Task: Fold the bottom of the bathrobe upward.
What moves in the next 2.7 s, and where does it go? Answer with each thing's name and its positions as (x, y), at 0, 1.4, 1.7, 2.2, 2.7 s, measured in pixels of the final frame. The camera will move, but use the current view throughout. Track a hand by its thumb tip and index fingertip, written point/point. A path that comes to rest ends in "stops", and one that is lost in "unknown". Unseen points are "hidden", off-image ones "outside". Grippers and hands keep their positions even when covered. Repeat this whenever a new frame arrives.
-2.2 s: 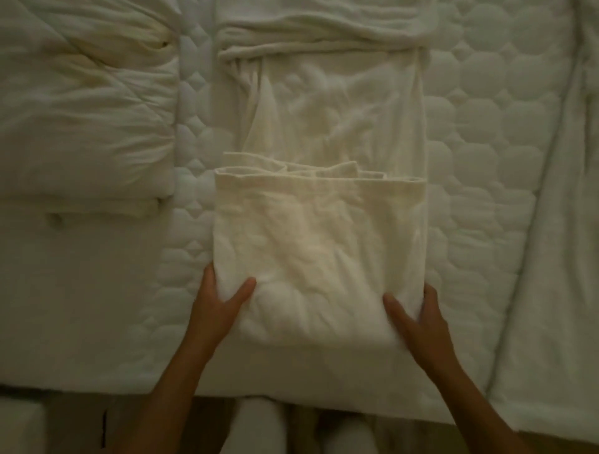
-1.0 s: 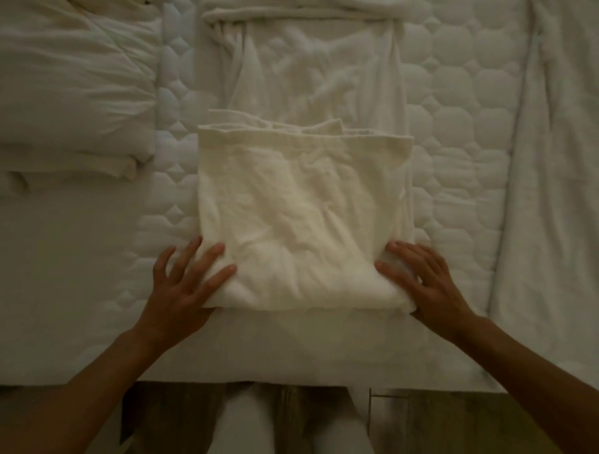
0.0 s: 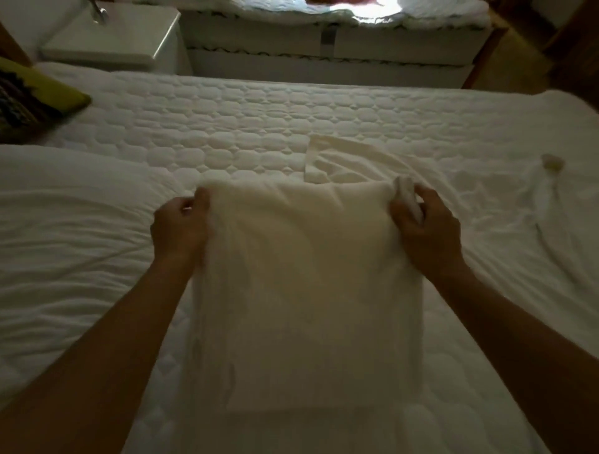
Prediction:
white bathrobe: (309, 300) (302, 288) (254, 294) (248, 288) (248, 288)
left hand: (201, 181)/(203, 202) (240, 279)/(219, 268) (183, 276)/(172, 260) (245, 292)/(225, 244) (179, 347)/(166, 302)
right hand: (396, 199)/(412, 185) (349, 274)/(353, 261) (313, 279)/(321, 263) (272, 292)/(309, 253) (352, 393)/(358, 349)

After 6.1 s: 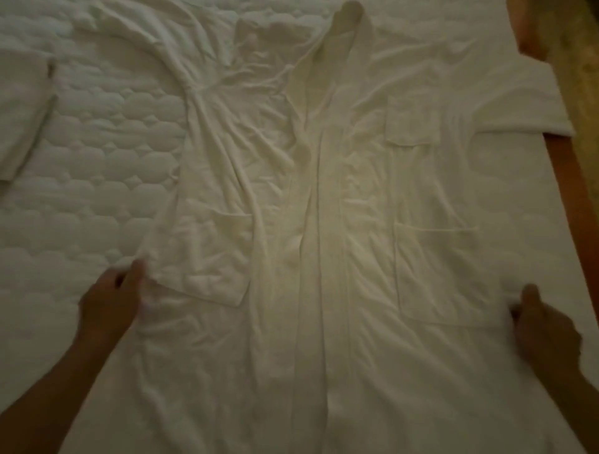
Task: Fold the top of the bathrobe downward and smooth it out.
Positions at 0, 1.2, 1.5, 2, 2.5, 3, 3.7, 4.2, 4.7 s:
white bathrobe: (323, 234) (322, 176) (325, 167) (331, 155) (327, 143) (328, 116) (336, 119) (341, 124) (322, 141)
left hand: (145, 255)/(145, 274) (205, 105)/(192, 127) (201, 105)/(181, 118) (185, 93)/(182, 119) (209, 47)/(196, 58) outside (323, 17)/(321, 17) (323, 66)/(325, 50) (327, 73)/(325, 57)
right hand: (532, 275)/(511, 308) (468, 121)/(469, 148) (479, 113)/(476, 151) (503, 108)/(492, 142) (477, 77)/(488, 85) (376, 4)/(376, 10) (364, 22)/(367, 18) (359, 16)/(369, 18) (343, 74)/(364, 52)

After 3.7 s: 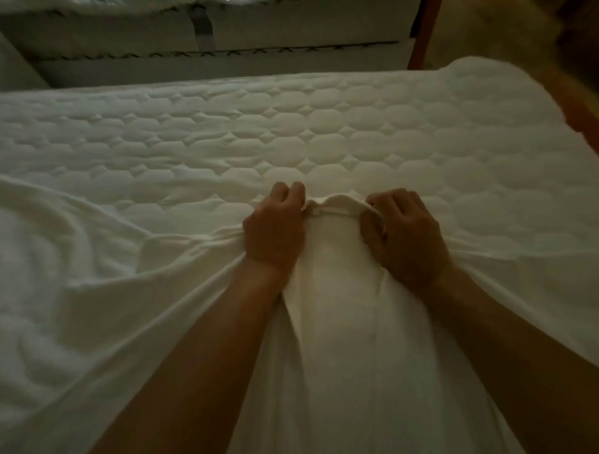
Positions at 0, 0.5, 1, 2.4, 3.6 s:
white bathrobe: (342, 374) (352, 393) (319, 438) (319, 438) (338, 390)
left hand: (298, 206)/(296, 206) (304, 321)/(307, 278) (314, 325)/(308, 278) (136, 387)/(152, 387) outside
right hand: (371, 213)/(374, 205) (361, 211)/(377, 202) (348, 337)/(382, 277) (269, 420)/(312, 342) (187, 420)/(238, 354)

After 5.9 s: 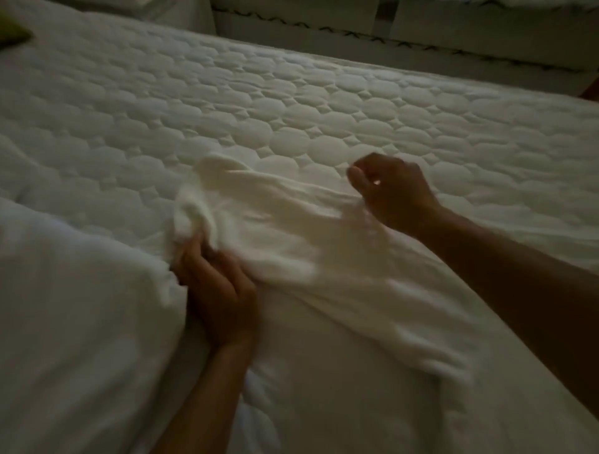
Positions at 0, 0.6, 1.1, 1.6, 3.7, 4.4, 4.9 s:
white bathrobe: hidden (363, 250) (361, 251) (360, 253) outside outside outside

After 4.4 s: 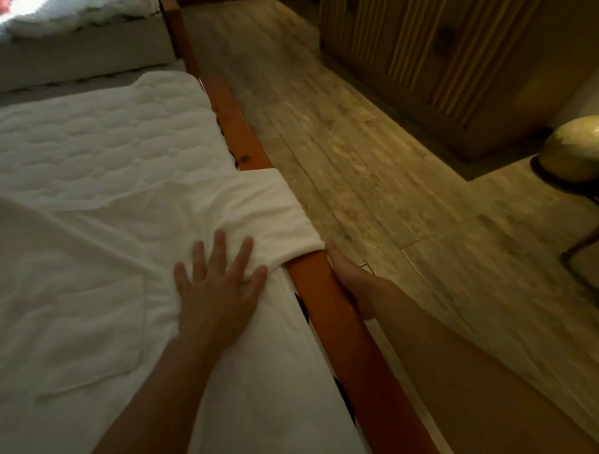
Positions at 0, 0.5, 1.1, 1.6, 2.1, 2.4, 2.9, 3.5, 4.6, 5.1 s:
white bathrobe: (75, 328) outside outside outside outside outside outside outside outside outside
left hand: (261, 264)/(247, 231) (268, 263)/(239, 217) (115, 222)/(130, 223) outside outside outside outside outside unknown
right hand: (328, 233)/(304, 272) (355, 163)/(360, 160) (273, 118)/(288, 129) outside outside outside outside outside outside outside

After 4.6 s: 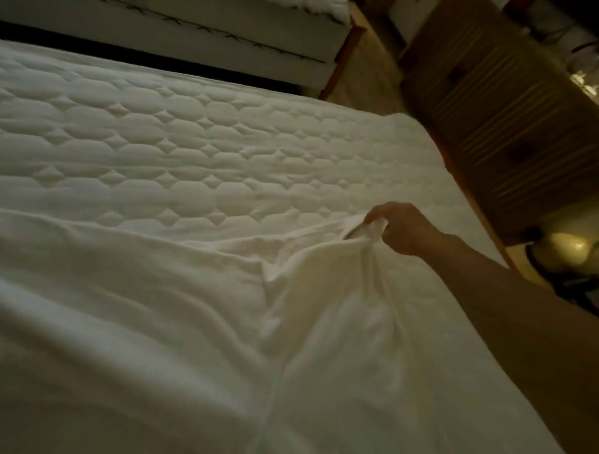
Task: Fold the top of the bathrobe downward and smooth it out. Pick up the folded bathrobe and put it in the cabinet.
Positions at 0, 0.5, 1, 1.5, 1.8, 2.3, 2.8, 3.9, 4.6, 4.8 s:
white bathrobe: (299, 365) (301, 343) (309, 340) (303, 341) (306, 361) (306, 384) (294, 351) (258, 352) (291, 357) (288, 353)
right hand: (387, 229)/(366, 222) (379, 226)/(368, 216) (365, 206)/(370, 217) (346, 182)/(362, 193) (311, 244)/(309, 245) (289, 229)/(303, 246) (289, 221)/(303, 239) (261, 228)/(284, 250) (282, 209)/(291, 224) (323, 194)/(316, 201)

